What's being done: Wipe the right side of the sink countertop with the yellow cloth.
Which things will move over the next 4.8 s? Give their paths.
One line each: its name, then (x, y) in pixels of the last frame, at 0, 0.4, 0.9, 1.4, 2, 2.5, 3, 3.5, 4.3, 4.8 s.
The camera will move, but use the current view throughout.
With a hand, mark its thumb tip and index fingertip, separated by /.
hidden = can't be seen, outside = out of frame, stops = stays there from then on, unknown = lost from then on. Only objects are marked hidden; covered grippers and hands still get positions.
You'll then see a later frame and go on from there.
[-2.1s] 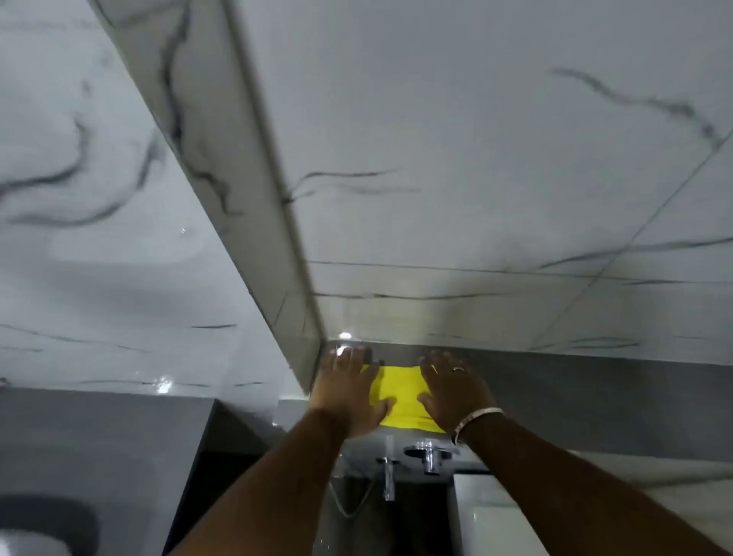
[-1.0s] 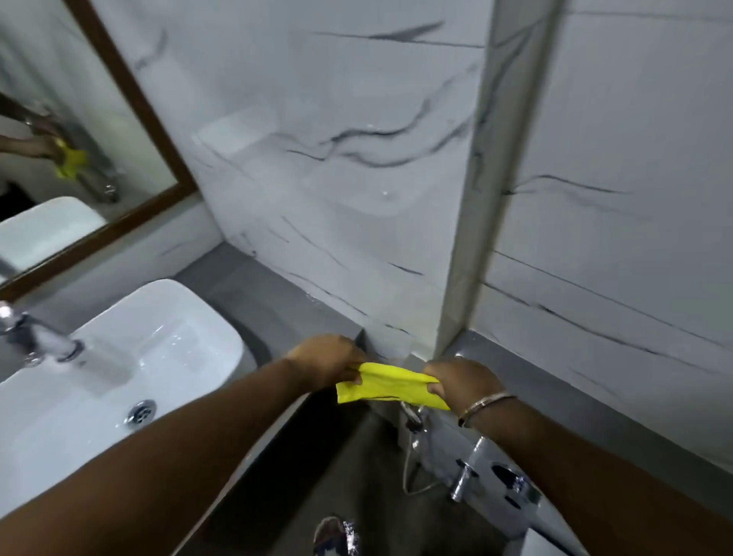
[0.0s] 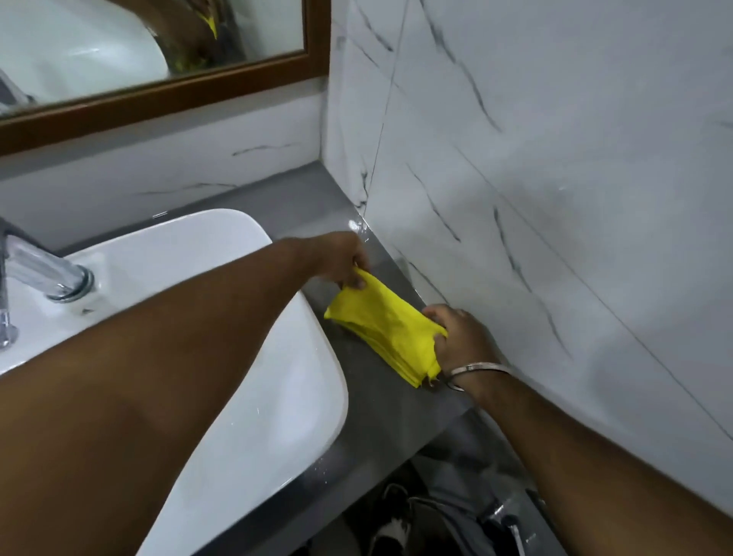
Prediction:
yellow cloth: (387, 326) (375, 309) (371, 276) (379, 357) (402, 374) (414, 354) (415, 348) (393, 351) (421, 366) (415, 381)
left hand: (359, 283)/(362, 273) (305, 275)/(291, 226) (316, 297)/(281, 211) (319, 298)/(283, 215) (318, 296)/(281, 218) (316, 294)/(283, 219) (315, 295)/(279, 219) (313, 296)/(279, 219) (334, 386)/(354, 293) (339, 374)/(355, 298)
right hand: (440, 336)/(423, 311) (389, 339)/(385, 300) (353, 270)/(358, 249) (351, 362)/(323, 337) (372, 369)/(356, 339) (388, 360)/(371, 323) (391, 344)/(384, 309) (362, 341)/(362, 305) (396, 368)/(382, 333) (381, 378)/(379, 339)

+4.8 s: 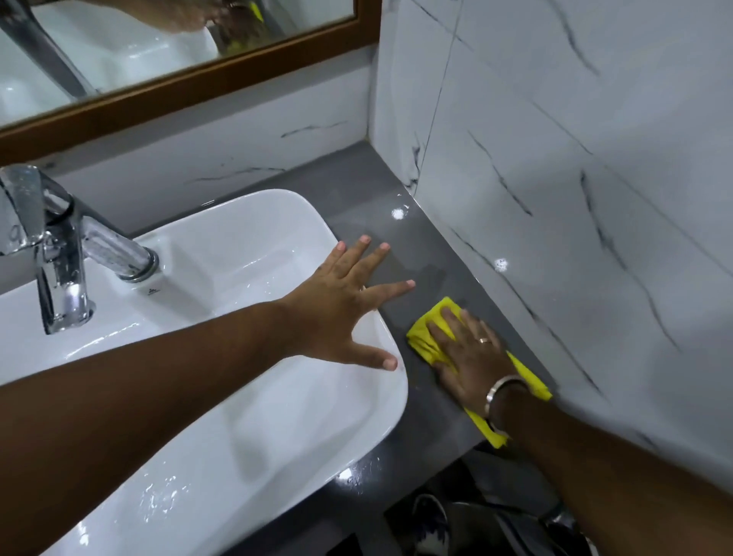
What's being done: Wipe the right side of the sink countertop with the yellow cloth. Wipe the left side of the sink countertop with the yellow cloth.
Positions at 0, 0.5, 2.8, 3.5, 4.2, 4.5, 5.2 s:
yellow cloth: (475, 367) (463, 392) (448, 427) outside outside outside outside
left hand: (399, 355)/(412, 276) (407, 347)/(411, 276) outside/(45, 489) outside/(43, 489) outside outside outside
right hand: (436, 364)/(433, 323) (422, 391)/(422, 347) (409, 449)/(432, 404) outside/(271, 512) outside/(67, 518) outside/(70, 511) outside/(2, 540)

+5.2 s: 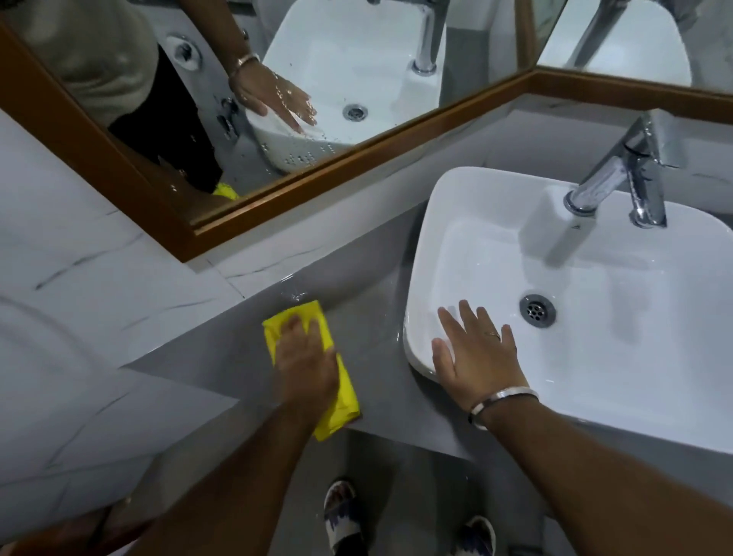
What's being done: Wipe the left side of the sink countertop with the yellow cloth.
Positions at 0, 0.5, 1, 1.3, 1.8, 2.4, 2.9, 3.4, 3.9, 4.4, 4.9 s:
yellow cloth: (313, 369) (340, 352) (354, 335) (362, 337) (332, 366) (241, 361) (289, 378) (366, 401) (418, 417) (375, 414) (392, 413)
left hand: (336, 361)/(317, 336) (357, 336)/(338, 306) (354, 325)/(342, 299) (389, 331)/(380, 301) (344, 354)/(339, 321) (269, 344)/(247, 319) (313, 368)/(297, 338) (357, 396)/(333, 355) (401, 430)/(367, 385) (341, 446)/(352, 388) (347, 412)/(357, 391)
right hand: (441, 341)/(443, 308) (439, 345)/(440, 313) (440, 343)/(437, 313) (439, 344)/(437, 315) (441, 344)/(438, 315) (440, 345)/(439, 316) (441, 343)/(443, 313) (441, 345)/(441, 314) (443, 346)/(440, 313) (400, 456)/(386, 398) (398, 435)/(398, 442)

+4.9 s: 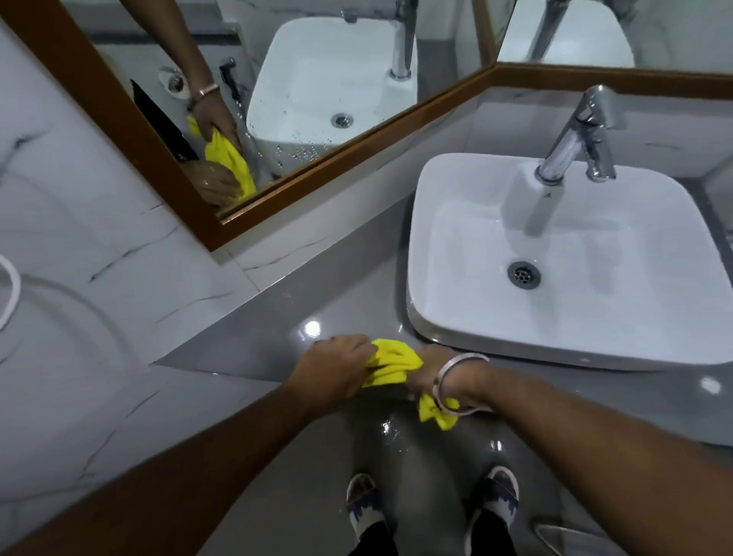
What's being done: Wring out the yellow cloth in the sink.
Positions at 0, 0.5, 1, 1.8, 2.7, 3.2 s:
yellow cloth: (401, 369) (639, 288) (583, 269) (573, 267) (590, 216) outside
left hand: (361, 371)/(368, 354) (596, 288)/(582, 231) (578, 285)/(583, 282) (546, 277)/(549, 246) (576, 197)/(574, 195) outside
right hand: (408, 383)/(409, 389) (666, 304)/(646, 302) (593, 267)/(583, 263) (600, 279)/(582, 258) (663, 216)/(666, 213) outside

